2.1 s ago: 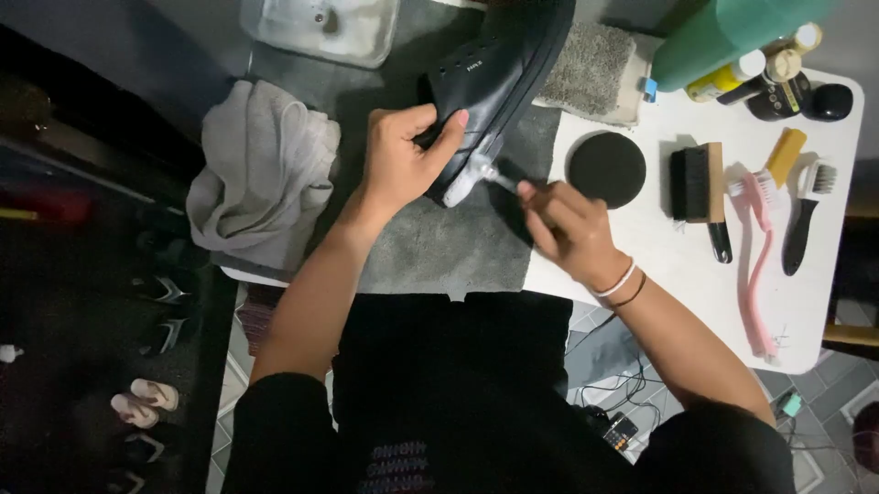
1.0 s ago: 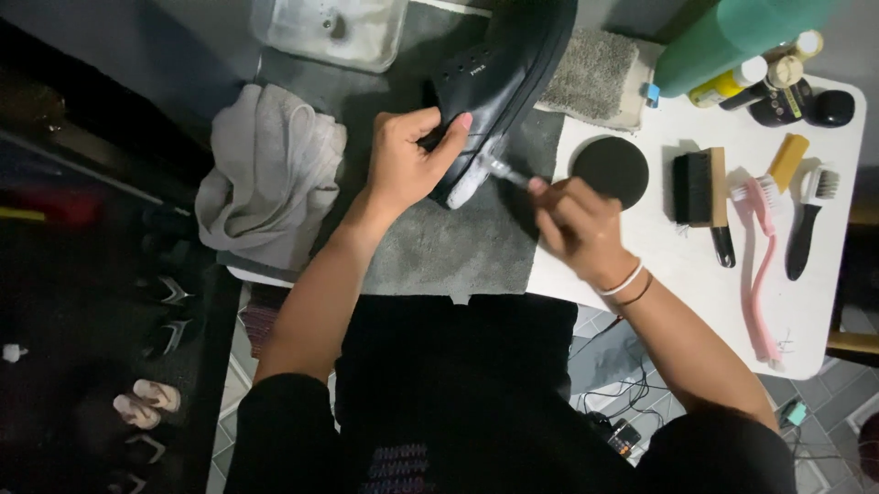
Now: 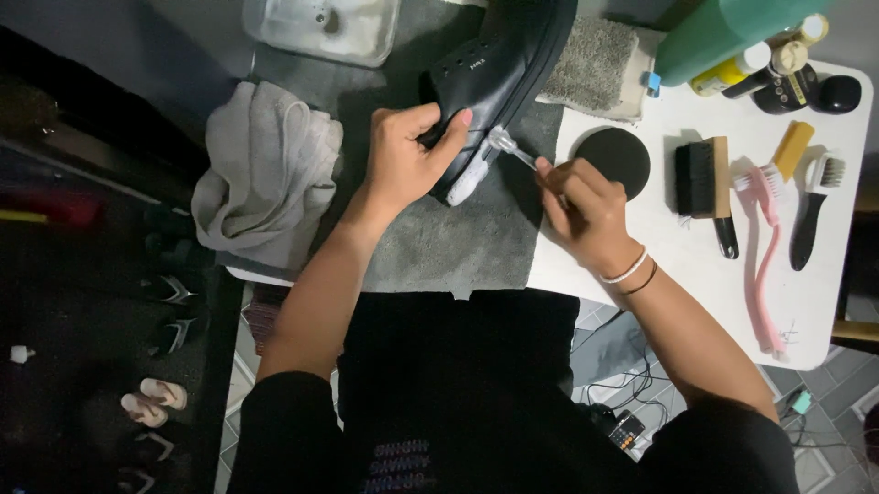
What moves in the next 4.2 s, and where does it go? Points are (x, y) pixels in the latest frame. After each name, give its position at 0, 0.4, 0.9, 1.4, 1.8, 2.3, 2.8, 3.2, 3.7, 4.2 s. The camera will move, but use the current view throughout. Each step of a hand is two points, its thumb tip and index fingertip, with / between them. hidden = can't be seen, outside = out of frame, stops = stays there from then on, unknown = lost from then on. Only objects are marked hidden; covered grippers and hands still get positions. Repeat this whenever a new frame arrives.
clear toothbrush: (529, 161) (511, 186) (537, 157) (518, 177) (510, 193) (514, 180) (521, 178) (533, 166) (524, 166) (515, 185)
right hand: (536, 180)/(547, 199) (526, 203)/(537, 220) (546, 175)/(552, 194) (527, 196)/(532, 208) (524, 210)/(527, 218) (526, 197)/(525, 209) (532, 191)/(537, 208) (537, 181)/(546, 198) (529, 185)/(535, 200) (523, 203)/(524, 216)

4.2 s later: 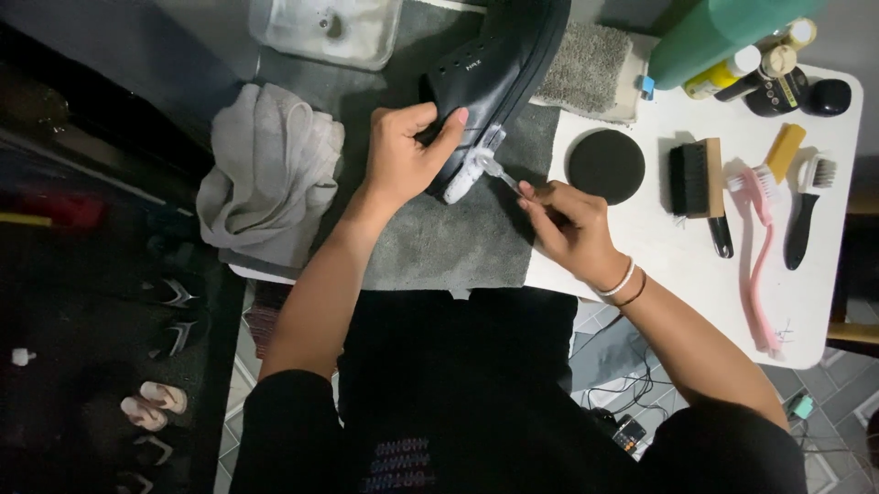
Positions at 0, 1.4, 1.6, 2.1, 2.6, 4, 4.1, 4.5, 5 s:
clear toothbrush: (512, 182) (510, 187) (522, 172) (516, 171) (523, 167) (522, 168) (508, 181) stops
right hand: (520, 200)/(521, 213) (516, 200)/(518, 209) (527, 186)/(534, 197) (527, 194)/(530, 197) (530, 187)/(541, 197) (530, 188)/(541, 207) (524, 200)/(538, 219) stops

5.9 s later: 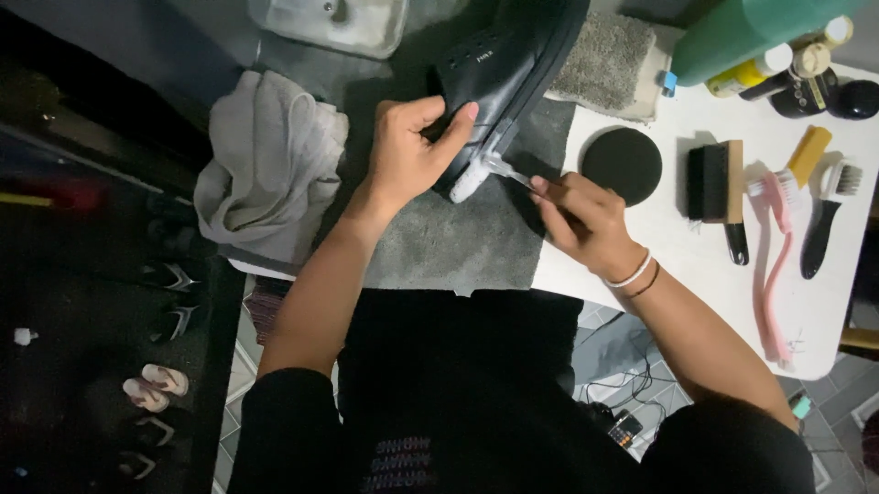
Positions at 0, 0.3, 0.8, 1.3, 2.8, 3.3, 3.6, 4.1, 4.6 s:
clear toothbrush: (525, 180) (525, 175) (539, 168) (554, 156) (541, 158) (515, 179) (523, 179) (549, 174) (522, 169)
right hand: (537, 196)/(537, 206) (538, 195)/(539, 204) (539, 187)/(549, 198) (559, 175)/(563, 190) (559, 179)/(551, 180) (534, 197)/(534, 200) (539, 200)/(540, 204) (560, 196)/(564, 201) (534, 192)/(532, 186)

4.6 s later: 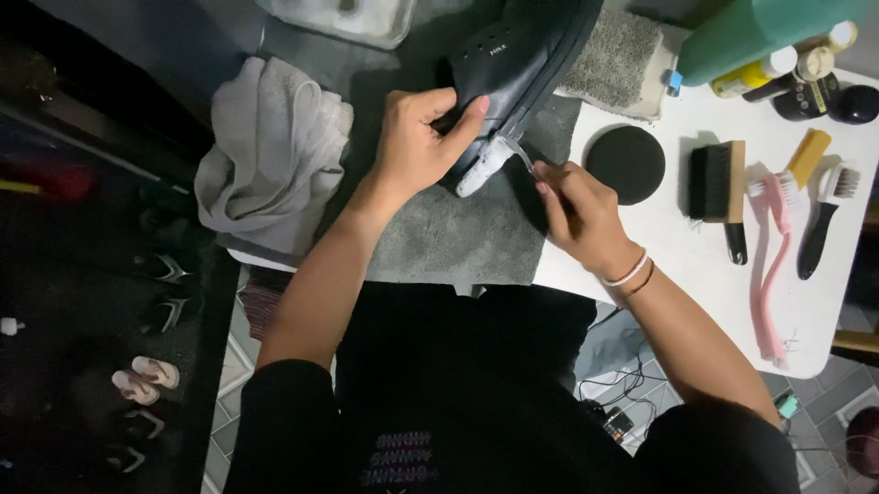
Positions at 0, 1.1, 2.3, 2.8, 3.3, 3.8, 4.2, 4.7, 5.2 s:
clear toothbrush: (529, 163) (556, 147) (566, 137) (547, 153) (547, 159) (538, 171) (542, 168) (546, 155) (532, 172)
left hand: (486, 104)/(442, 141) (485, 104)/(434, 141) (469, 95)/(424, 135) (468, 93)/(425, 134) (481, 106)/(429, 142) (484, 103)/(444, 152) (483, 103)/(442, 149) (482, 98)/(441, 149) (480, 97)/(447, 152)
right hand: (540, 187)/(538, 181) (566, 167)/(572, 184) (574, 161)/(584, 169) (557, 176)/(569, 185) (558, 179)/(577, 203) (545, 190)/(551, 201) (553, 184)/(554, 194) (555, 177)/(553, 184) (541, 187)/(541, 197)

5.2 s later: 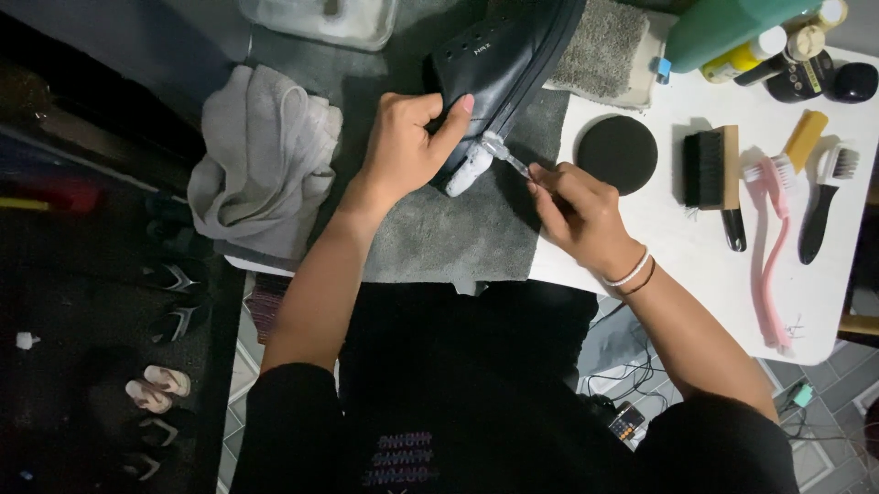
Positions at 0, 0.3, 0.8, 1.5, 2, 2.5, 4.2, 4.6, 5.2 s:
black leather shoe: (504, 67) (503, 66) (506, 67) (500, 65) (506, 64) (490, 102) (473, 112) (471, 99) (461, 60)
clear toothbrush: (521, 166) (512, 175) (503, 189) (513, 178) (587, 101) outside outside (409, 60) (491, 172)
left hand: (463, 94)/(434, 150) (463, 94)/(436, 146) (465, 95)/(432, 148) (465, 102)/(420, 141) (459, 101)/(409, 139) (459, 109)/(410, 144) (456, 107)/(407, 141) (439, 107)/(394, 144) (429, 88)/(388, 136)
right hand: (530, 180)/(530, 191) (524, 194)/(525, 202) (515, 204)/(519, 217) (526, 199)/(535, 210) (608, 125)/(595, 132) outside outside unknown

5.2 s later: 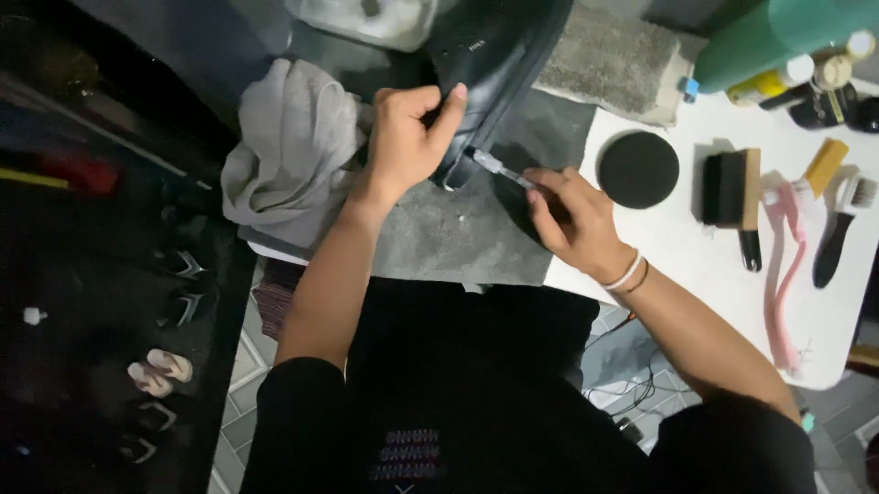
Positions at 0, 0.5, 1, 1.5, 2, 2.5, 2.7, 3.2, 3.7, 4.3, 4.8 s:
clear toothbrush: (515, 177) (492, 204) (500, 202) (490, 205) (494, 202) (497, 197) (498, 195) (507, 184) (481, 207) (491, 198) (513, 174)
left hand: (463, 91)/(418, 135) (476, 99)/(433, 144) (479, 102)/(435, 144) (479, 101)/(435, 144) (477, 99)/(429, 142) stops
right hand: (533, 196)/(528, 178) (516, 217)/(526, 220) (516, 224)/(515, 212) (509, 224)/(510, 215) (514, 220)/(514, 210) (513, 222)/(517, 219) (513, 216)/(523, 219) (516, 216)/(527, 224) (505, 227)/(501, 213) (512, 220)/(505, 206) (526, 208)/(531, 215)

